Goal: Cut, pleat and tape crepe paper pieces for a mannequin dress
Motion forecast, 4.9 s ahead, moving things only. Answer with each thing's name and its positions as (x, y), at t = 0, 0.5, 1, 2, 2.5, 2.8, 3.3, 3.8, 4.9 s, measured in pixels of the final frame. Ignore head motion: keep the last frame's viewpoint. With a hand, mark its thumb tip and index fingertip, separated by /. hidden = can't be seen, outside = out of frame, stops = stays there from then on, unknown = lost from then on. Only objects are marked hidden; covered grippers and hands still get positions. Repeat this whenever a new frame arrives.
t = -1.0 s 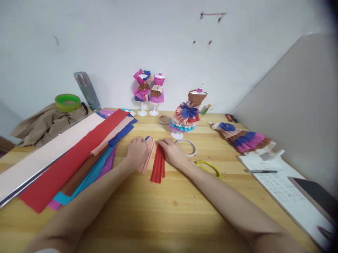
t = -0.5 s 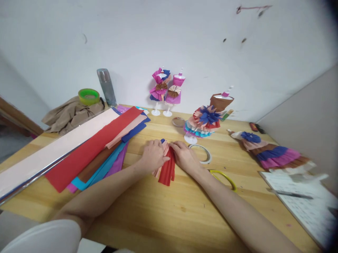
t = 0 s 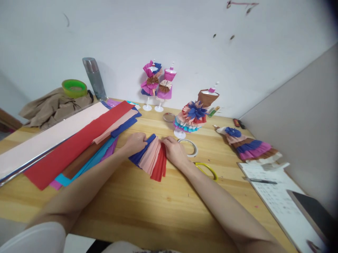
pleated blue crepe paper piece: (143, 150) (145, 133) (153, 136) (158, 142) (160, 143) (162, 142) (161, 138) (163, 141) (150, 135)
left hand: (145, 141)/(145, 143) (144, 127)/(142, 131) (151, 130)/(150, 133) (158, 135)/(161, 139) (158, 137)/(163, 140) (161, 141)/(165, 139) (160, 140)/(165, 136) (162, 142)/(168, 140) (149, 136)/(150, 136)
right hand: (165, 144)/(159, 142) (164, 143)/(159, 137) (159, 146)/(156, 144) (162, 140)/(164, 145) (162, 139)/(162, 145) (163, 137)/(163, 144) (166, 135)/(162, 143) (161, 144)/(164, 144) (168, 146)/(164, 147)

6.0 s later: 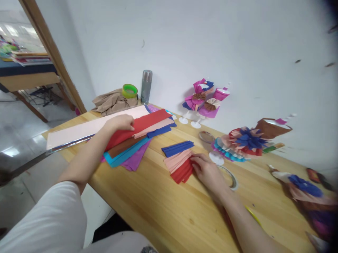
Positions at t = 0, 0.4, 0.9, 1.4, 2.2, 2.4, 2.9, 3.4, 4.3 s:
short flat blue crepe paper piece: (159, 131) (159, 131) (159, 131) (159, 131) (159, 131) (159, 131) (171, 133) (174, 135) (190, 141)
long red crepe paper sheet: (135, 126) (133, 125) (138, 126) (147, 116) (129, 133) (130, 134) (131, 129) (131, 129) (131, 133)
narrow peach crepe paper strip: (154, 128) (154, 128) (157, 126) (161, 112) (154, 126) (167, 124) stops
long turquoise crepe paper sheet: (130, 150) (130, 150) (130, 150) (136, 139) (130, 149) stops
left hand: (132, 129)/(132, 128) (132, 129)/(132, 128) (151, 135)/(144, 128) (151, 121)/(145, 121) (148, 113)/(143, 119) (154, 119)/(148, 121) (167, 140)/(165, 130) unknown

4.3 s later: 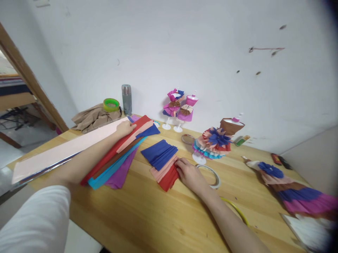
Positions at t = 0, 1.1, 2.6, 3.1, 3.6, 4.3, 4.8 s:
long red crepe paper sheet: (116, 148) (120, 150) (140, 127) (141, 126) (143, 127) (120, 137) (120, 136)
left hand: (136, 126)/(132, 130) (133, 135)/(132, 133) (137, 128)/(134, 130) (137, 131)/(134, 131) (136, 132)/(135, 133) (141, 133)/(135, 133) (144, 140)/(137, 137)

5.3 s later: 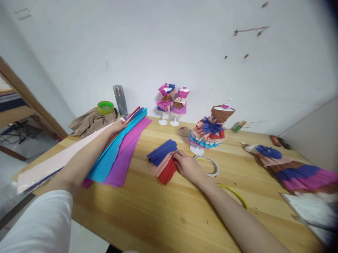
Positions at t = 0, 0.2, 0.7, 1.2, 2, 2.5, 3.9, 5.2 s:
pleated blue crepe paper piece: (165, 155) (165, 155) (165, 153) (162, 152) (166, 146) (164, 147) (159, 144) (177, 151)
pleated peach crepe paper piece: (161, 165) (161, 165) (161, 165) (161, 165) (161, 165) (161, 165) (161, 153) hidden
pleated red crepe paper piece: (167, 171) (167, 171) (174, 171) (177, 175) (178, 179) (176, 172) (182, 167) (182, 167)
short flat blue crepe paper piece: (160, 150) (160, 150) (168, 146) (157, 139) (157, 134) stops
long red crepe paper sheet: (126, 120) (129, 123) (111, 148) stops
long brown crepe paper sheet: (112, 141) (113, 142) (111, 159) stops
long turquoise crepe paper sheet: (113, 150) (113, 152) (132, 154) stops
left hand: (129, 126)/(128, 127) (132, 128)/(128, 129) (163, 156)/(161, 151) (153, 145)/(156, 141) (168, 152)/(169, 153) (183, 169)/(181, 171) (159, 148)/(162, 144) (172, 157)/(175, 153)
right hand: (176, 160)/(171, 158) (177, 160)/(171, 158) (181, 160)/(175, 160) (181, 158)/(175, 155) (185, 161)/(184, 163) (182, 157)/(180, 158) (171, 166)/(166, 153) (174, 154)/(173, 153)

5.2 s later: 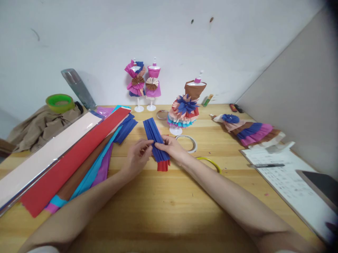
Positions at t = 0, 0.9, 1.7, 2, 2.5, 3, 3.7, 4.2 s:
left hand: (152, 147)/(154, 143) (150, 145)/(148, 142) (140, 133)/(144, 132) (146, 139)/(143, 139) (141, 136)/(140, 135) (139, 137)/(136, 129) (141, 135)/(138, 135) (139, 133)/(136, 136)
right hand: (153, 145)/(153, 142) (148, 157)/(148, 152) (161, 144)/(154, 138) (158, 144)/(154, 138) (164, 140)/(165, 142) (167, 135)/(164, 131) (167, 132)/(166, 127) (168, 130)/(168, 129)

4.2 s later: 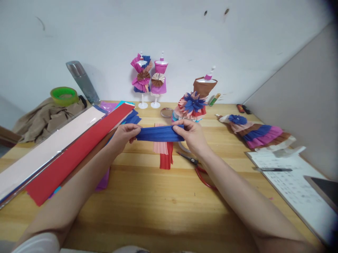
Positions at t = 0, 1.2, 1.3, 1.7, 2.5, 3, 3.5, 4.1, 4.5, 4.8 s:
pleated blue crepe paper piece: (160, 134) (159, 133) (159, 132) (152, 124) (152, 125) (152, 126) (152, 127) (155, 125) (156, 126) (156, 128)
left hand: (143, 129)/(140, 133) (146, 135)/(139, 136) (145, 134)/(141, 134) (139, 129)/(134, 130) (137, 129)/(128, 128) (138, 130)/(128, 130) (139, 131)/(129, 130) (142, 130)/(139, 113) (141, 129)/(141, 123) (141, 129)/(142, 122)
right hand: (173, 127)/(173, 126) (176, 123)/(177, 126) (177, 122)/(177, 125) (172, 132)/(172, 112) (169, 133)/(172, 124) (169, 132)/(169, 126) (169, 132)/(170, 126) (174, 124)/(175, 123) (171, 129)/(174, 124) (172, 127)/(173, 124)

